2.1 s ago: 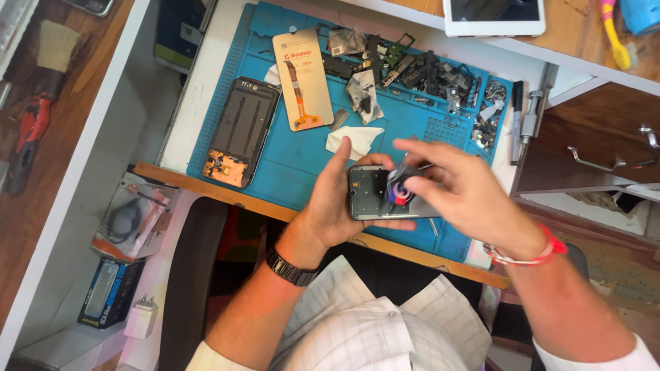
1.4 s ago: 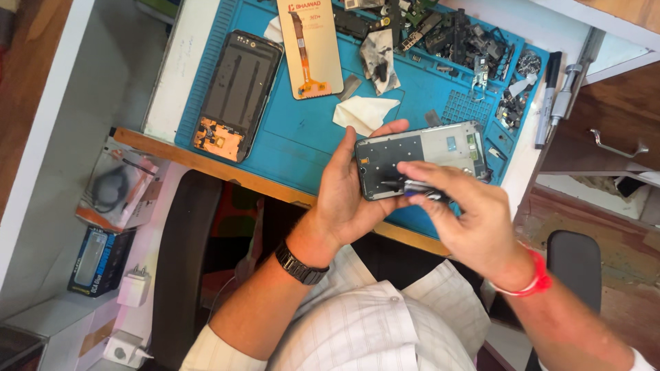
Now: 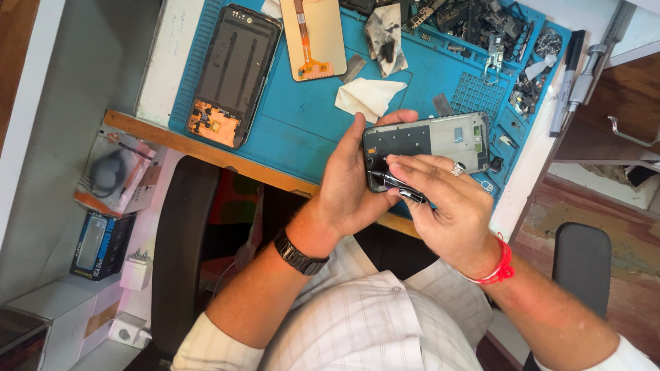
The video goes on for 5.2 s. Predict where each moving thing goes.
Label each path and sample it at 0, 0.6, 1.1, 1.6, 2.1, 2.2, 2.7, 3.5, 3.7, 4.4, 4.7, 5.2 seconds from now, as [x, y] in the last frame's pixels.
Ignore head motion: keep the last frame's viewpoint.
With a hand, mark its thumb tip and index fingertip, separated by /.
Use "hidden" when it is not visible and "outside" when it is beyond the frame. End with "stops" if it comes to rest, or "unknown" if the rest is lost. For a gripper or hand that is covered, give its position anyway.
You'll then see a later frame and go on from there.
right hand: [397, 188]/[396, 167] [401, 189]/[401, 169] [405, 193]/[391, 171] [406, 193]/[387, 170] [407, 193]/[387, 171] [406, 194]/[387, 170] [405, 192]/[388, 171] [403, 193]/[390, 168] [399, 193]/[388, 166] [402, 195]/[389, 170] [396, 198]/[388, 175] [395, 198]/[386, 177]

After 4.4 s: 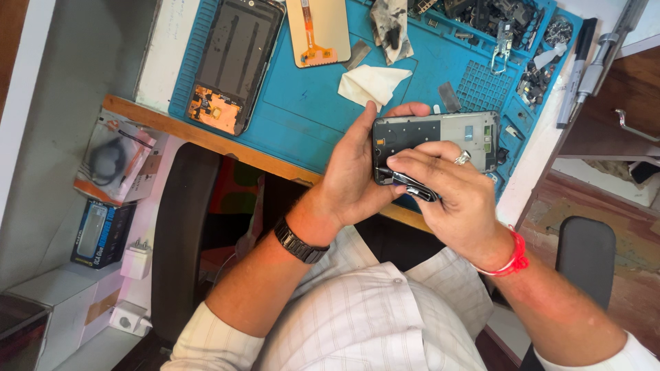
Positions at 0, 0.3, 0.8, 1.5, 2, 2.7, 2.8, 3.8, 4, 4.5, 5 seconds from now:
grey and black phone chassis: [435, 147] [435, 148] [434, 148] [436, 149] [435, 149] [442, 151] [442, 150] [411, 158] [410, 162] stops
black glue tube with blue and red label: [412, 185] [412, 187] [412, 189] [413, 189] [413, 191] [517, 128] [523, 125] [435, 142] [415, 132] [407, 129] [405, 130]
left hand: [368, 102]/[423, 111] [370, 99]/[425, 111] [369, 100]/[423, 110] [371, 98]/[422, 115] [370, 100]/[423, 111] [371, 97]/[440, 105] [367, 95]/[437, 99] [360, 94]/[418, 77] [358, 96]/[416, 80] [360, 101]/[416, 85] [359, 101]/[416, 86]
right hand: [407, 185]/[395, 159] [401, 187]/[394, 164] [400, 187]/[392, 166] [403, 187]/[393, 166] [397, 194]/[391, 171] [493, 140]/[494, 112] [511, 133]/[506, 111] [421, 145]/[431, 122] [396, 129]/[408, 104] [390, 126]/[404, 104] [388, 128]/[401, 106]

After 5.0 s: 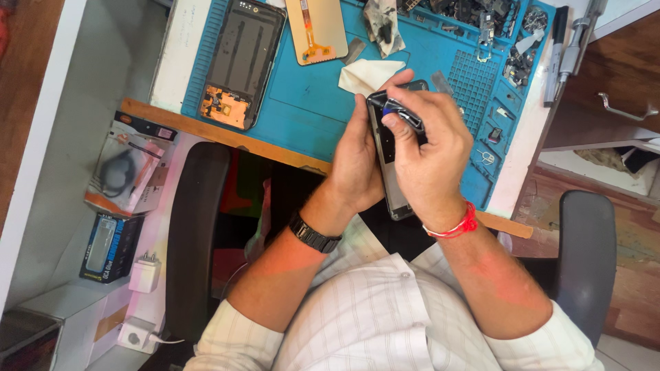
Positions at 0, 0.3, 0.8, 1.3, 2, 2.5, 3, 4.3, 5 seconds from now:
black glue tube with blue and red label: [401, 113] [399, 115] [401, 115] [403, 116] [405, 121] [404, 126] [404, 135] [411, 154] [411, 154]
right hand: [385, 113]/[395, 90] [382, 115]/[393, 91] [383, 115]/[396, 92] [384, 115]/[397, 92] [384, 120]/[397, 96] [384, 126]/[397, 104] [386, 135]/[397, 113] [392, 152]/[401, 133] [390, 151]/[400, 130]

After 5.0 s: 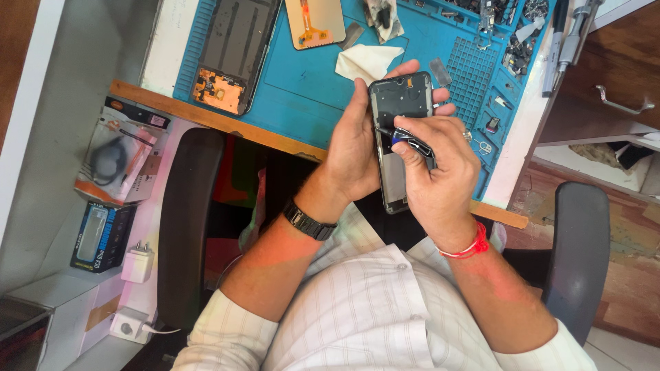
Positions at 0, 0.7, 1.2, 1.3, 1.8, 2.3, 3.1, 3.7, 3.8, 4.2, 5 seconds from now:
black glue tube with blue and red label: [412, 143] [410, 153] [411, 159] [412, 157] [410, 157] [409, 163] [407, 181] [411, 179] [411, 178] [410, 182] [413, 183]
right hand: [391, 140]/[402, 119] [389, 151]/[399, 127] [389, 156]/[398, 135] [390, 153]/[401, 132] [388, 154]/[399, 131] [392, 163]/[398, 140] [390, 180]/[396, 158] [395, 177]/[401, 154] [394, 178]/[400, 155] [394, 182]/[398, 159] [395, 183]/[402, 161]

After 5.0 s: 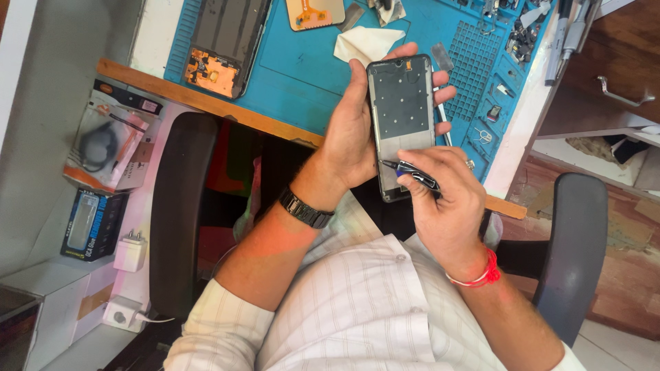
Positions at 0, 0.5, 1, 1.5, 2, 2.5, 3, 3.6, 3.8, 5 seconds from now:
black glue tube with blue and red label: [417, 175] [413, 181] [410, 191] [416, 188] [416, 197] [415, 207] [421, 207] [418, 210] [417, 209] [459, 176]
left hand: [350, 60]/[416, 46] [349, 59]/[417, 46] [348, 59]/[415, 47] [349, 59]/[416, 45] [347, 59]/[416, 46] [348, 59]/[417, 45] [349, 58]/[415, 45] [350, 58]/[417, 44] [349, 58]/[416, 46] [372, 53]/[434, 46]
right hand: [398, 175]/[406, 152] [398, 181]/[402, 160] [392, 192]/[399, 168] [398, 187]/[404, 163] [398, 198]/[402, 174] [399, 208]/[401, 184] [404, 209]/[406, 184] [403, 212]/[403, 189] [401, 211]/[403, 189] [450, 179]/[445, 157]

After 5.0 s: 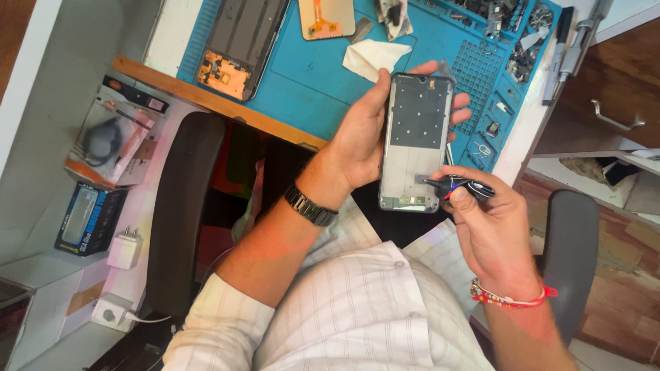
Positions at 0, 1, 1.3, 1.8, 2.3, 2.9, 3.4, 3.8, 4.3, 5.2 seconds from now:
grey and black phone chassis: [416, 143] [450, 110] [455, 124] [455, 116] [458, 134] [455, 134] stops
black glue tube with blue and red label: [461, 187] [458, 183] [456, 209] [492, 218] [448, 150] [431, 132] [424, 133] [424, 136] [424, 136] [427, 142]
left hand: [381, 66]/[441, 62] [347, 89]/[437, 70] [352, 89]/[440, 82] [350, 83]/[447, 79] [397, 104]/[451, 96] [387, 96]/[447, 94] [384, 96]/[445, 94] [383, 96]/[446, 96] stops
right hand: [453, 190]/[448, 169] [459, 186]/[451, 165] [444, 215]/[438, 195] [478, 224]/[466, 200] [432, 152]/[439, 119] [419, 133]/[428, 108] [413, 135]/[420, 112] [413, 138]/[419, 115] [413, 137]/[420, 114] [418, 143]/[421, 120]

